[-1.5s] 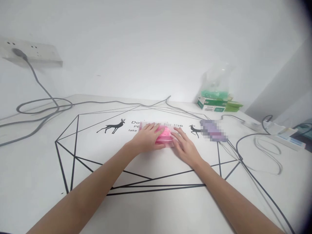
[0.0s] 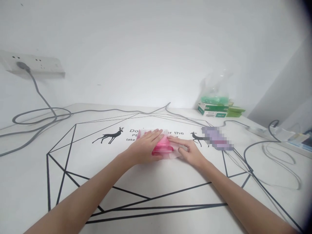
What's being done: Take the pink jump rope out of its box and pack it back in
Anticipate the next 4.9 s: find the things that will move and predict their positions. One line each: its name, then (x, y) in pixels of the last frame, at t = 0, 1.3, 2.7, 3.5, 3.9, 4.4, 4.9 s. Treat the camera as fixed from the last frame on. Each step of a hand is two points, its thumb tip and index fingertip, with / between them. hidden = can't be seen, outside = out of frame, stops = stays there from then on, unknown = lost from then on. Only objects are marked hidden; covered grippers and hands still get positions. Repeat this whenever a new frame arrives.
left hand: (165, 158)/(165, 135) (168, 158)/(169, 140) (169, 160)/(169, 141) (169, 159)/(169, 141) (169, 159)/(169, 140) (169, 159)/(169, 139) (171, 158)/(175, 147)
right hand: (178, 149)/(167, 140) (177, 152)/(167, 139) (173, 144)/(165, 135) (168, 150)/(164, 135) (168, 151)/(161, 144) (167, 153)/(160, 141) (166, 153)/(160, 142)

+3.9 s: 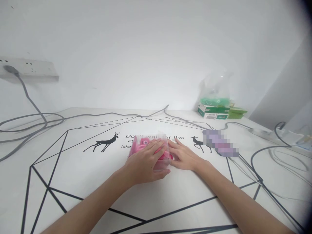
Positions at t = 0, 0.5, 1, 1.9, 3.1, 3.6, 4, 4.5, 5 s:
pink jump rope: (153, 151) (154, 149) (154, 150) (154, 153) (153, 150) (152, 150) (150, 150) (149, 149) (146, 150)
left hand: (169, 171)/(168, 147) (168, 170)/(169, 147) (170, 170)/(174, 156) (175, 199)/(179, 178) (183, 188)/(177, 169) (187, 192)/(182, 174) (188, 192)/(181, 170) (187, 193)/(180, 170) unknown
right hand: (167, 160)/(159, 151) (166, 162)/(158, 148) (165, 162)/(158, 149) (167, 162)/(161, 149) (164, 160)/(159, 144) (164, 159)/(160, 143) (163, 158)/(158, 143) (159, 159)/(154, 146) (158, 162)/(150, 148)

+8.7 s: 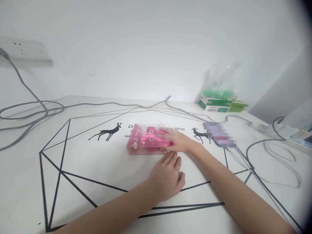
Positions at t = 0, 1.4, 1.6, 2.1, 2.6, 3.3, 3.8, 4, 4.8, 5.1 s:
pink jump rope: (156, 139) hidden (166, 138) (171, 138) (173, 139) (175, 141) (176, 142) (177, 141) (181, 136) (181, 136)

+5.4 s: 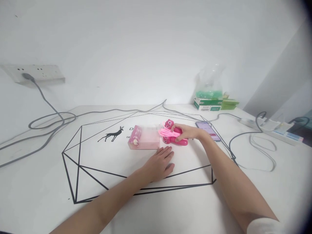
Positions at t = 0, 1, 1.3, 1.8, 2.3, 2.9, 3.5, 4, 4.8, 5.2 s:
pink jump rope: (172, 133) (176, 136) (178, 131) (176, 116) (161, 118) (156, 118) (156, 124) (153, 127) (156, 128) (156, 127)
left hand: (173, 165)/(176, 155) (178, 140)/(180, 135) (177, 137)/(179, 135) (171, 123)/(169, 120) (158, 119)/(149, 113) (153, 119)/(150, 111) (156, 121)/(154, 114) (155, 122)/(148, 116) (158, 124)/(152, 118) (157, 122)/(152, 115)
right hand: (177, 142)/(173, 133) (179, 142)/(176, 133) (183, 139)/(179, 129) (180, 128)/(179, 114) (167, 118)/(167, 115) (161, 121)/(160, 118) (160, 125)/(164, 129) (156, 130)/(157, 129) (156, 139)/(153, 136) (154, 139)/(150, 132)

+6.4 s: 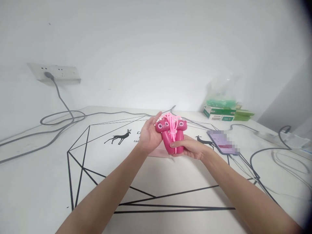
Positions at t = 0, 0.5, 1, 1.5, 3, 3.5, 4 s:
left hand: (156, 117)/(161, 112) (162, 118)/(164, 112) (164, 123)/(160, 113) (165, 124)/(161, 109) (157, 115)/(160, 111) (171, 125)/(166, 114) (167, 121)/(163, 112)
right hand: (170, 146)/(166, 139) (171, 145)/(167, 139) (172, 143)/(165, 139) (177, 149)/(166, 140) (171, 145)/(169, 141) (172, 146)/(167, 141) (178, 149)/(168, 144)

